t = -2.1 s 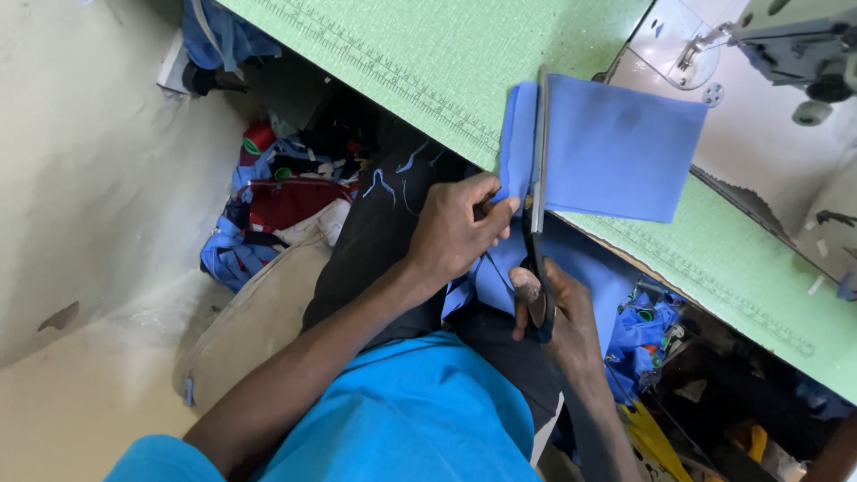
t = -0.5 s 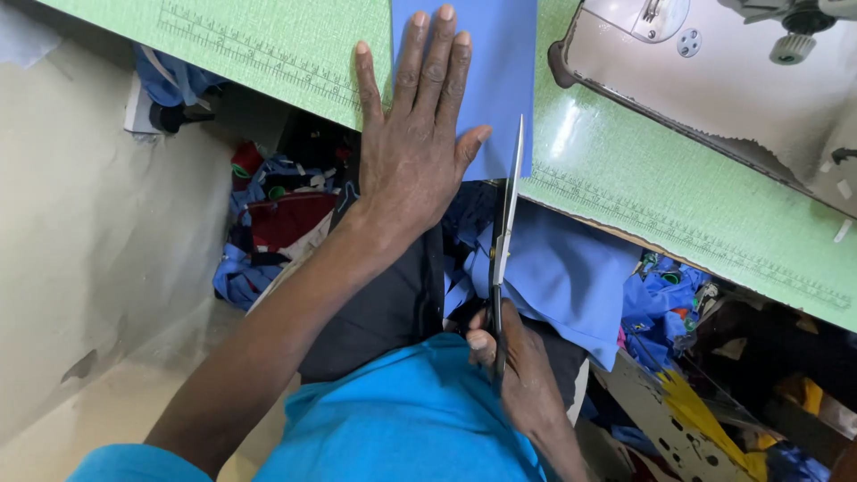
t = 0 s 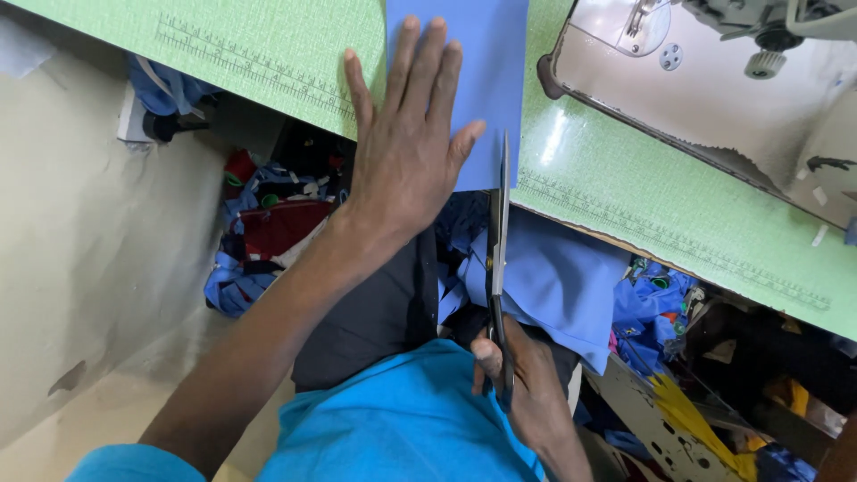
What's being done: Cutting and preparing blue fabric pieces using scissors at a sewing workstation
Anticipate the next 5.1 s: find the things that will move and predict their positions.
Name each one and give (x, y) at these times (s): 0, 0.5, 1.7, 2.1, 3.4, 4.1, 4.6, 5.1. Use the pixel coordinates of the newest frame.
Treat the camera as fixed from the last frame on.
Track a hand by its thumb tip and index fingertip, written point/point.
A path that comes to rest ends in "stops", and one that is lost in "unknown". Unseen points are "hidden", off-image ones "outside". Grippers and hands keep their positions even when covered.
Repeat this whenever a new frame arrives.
black-handled tailor scissors: (497, 265) (492, 235) (502, 216) (505, 275) (763, 181) (764, 176) stops
folded blue fabric piece: (462, 91) (456, 113) (435, 147) (438, 135) hidden (520, 2) outside outside
left hand: (484, 114)/(458, 34) (487, 70)/outside (477, 117)/(475, 34) (463, 49)/(478, 48) unknown
right hand: (478, 337)/(470, 355) (468, 301)/(466, 325) (476, 264)/(466, 293) (469, 342)/(466, 353) (701, 248)/(738, 249) outside outside (544, 33)/(554, 31)

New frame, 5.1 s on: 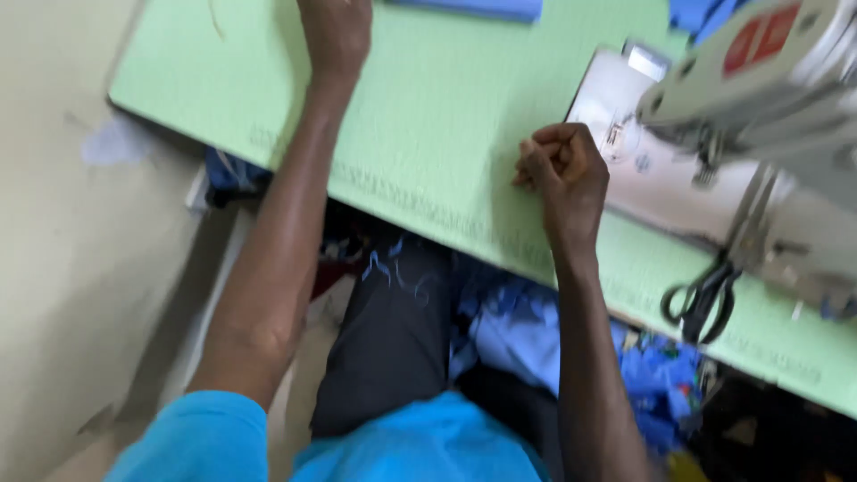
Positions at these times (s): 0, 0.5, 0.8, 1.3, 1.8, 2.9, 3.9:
folded blue fabric piece: (522, 335) (551, 354) (569, 372) (584, 449) (485, 341) (469, 255) (475, 157)
left hand: outside (477, 308)/(482, 289) (529, 369)/(533, 362) (557, 437)/(576, 412) (453, 252)/(437, 179) (464, 403)/(483, 372) (497, 77)/(488, 72)
right hand: (531, 143)/(539, 142) (567, 408)/(581, 400) (578, 440)/(584, 436) outside/(617, 476) (532, 466)/(522, 446) (507, 405)/(494, 354) (501, 226)/(513, 250)

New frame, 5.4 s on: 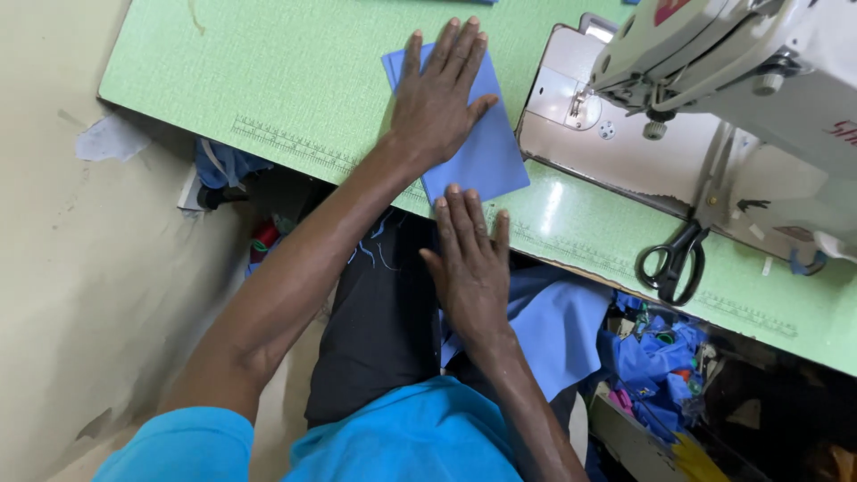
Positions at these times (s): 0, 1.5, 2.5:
black-handled tailor scissors: (704, 214) (574, 316) (473, 349)
folded blue fabric piece: (459, 127) (508, 184) (499, 179)
left hand: (497, 100)/(483, 38) (422, 236)/(430, 222) (418, 222)/(419, 216)
right hand: (428, 250)/(440, 202) (692, 340)/(708, 347) (468, 408)/(467, 431)

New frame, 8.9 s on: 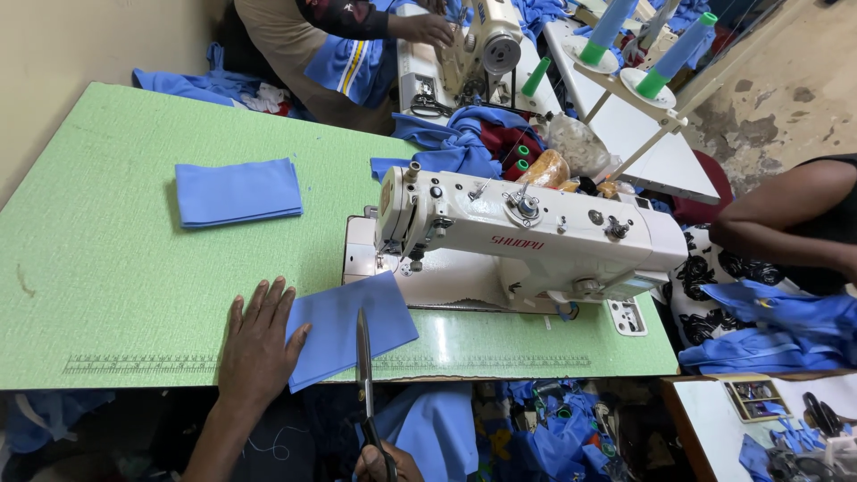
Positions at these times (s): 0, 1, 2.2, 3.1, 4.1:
black-handled tailor scissors: (366, 402) (365, 401) (335, 476) (331, 442) (315, 404)
folded blue fabric piece: (348, 329) (348, 327) (325, 323) (328, 322) (320, 321)
left hand: (308, 328)/(290, 289) (308, 327)/(291, 288) (281, 378)/(289, 383) (290, 369)/(294, 383) (288, 373)/(287, 390)
right hand: (365, 440)/(359, 468) (363, 440)/(360, 467) outside outside (318, 457)/(337, 479)

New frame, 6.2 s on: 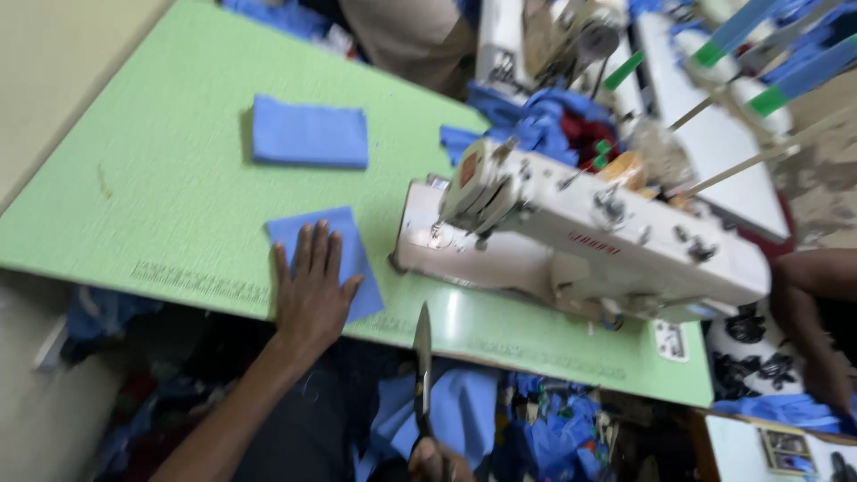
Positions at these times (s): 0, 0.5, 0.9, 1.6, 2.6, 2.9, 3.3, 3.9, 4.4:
black-handled tailor scissors: hidden (400, 436) (383, 401) (386, 390) (372, 363) (368, 348) (359, 325) (383, 385) (420, 362)
folded blue fabric piece: (328, 265) (320, 271) (317, 278) (326, 285) (327, 297) (325, 299) (321, 304) (323, 305) (339, 305)
narrow blue fabric offcut: hidden hidden hidden hidden hidden hidden (361, 293) (406, 324) (416, 322)
left hand: (362, 278)/(339, 232) (285, 342)/(290, 335) (298, 346)/(298, 362) (348, 282)/(322, 243) (347, 298)/(323, 255) (345, 304)/(323, 257) (345, 311)/(323, 263) (333, 259)/(328, 244) (359, 267)/(360, 260)

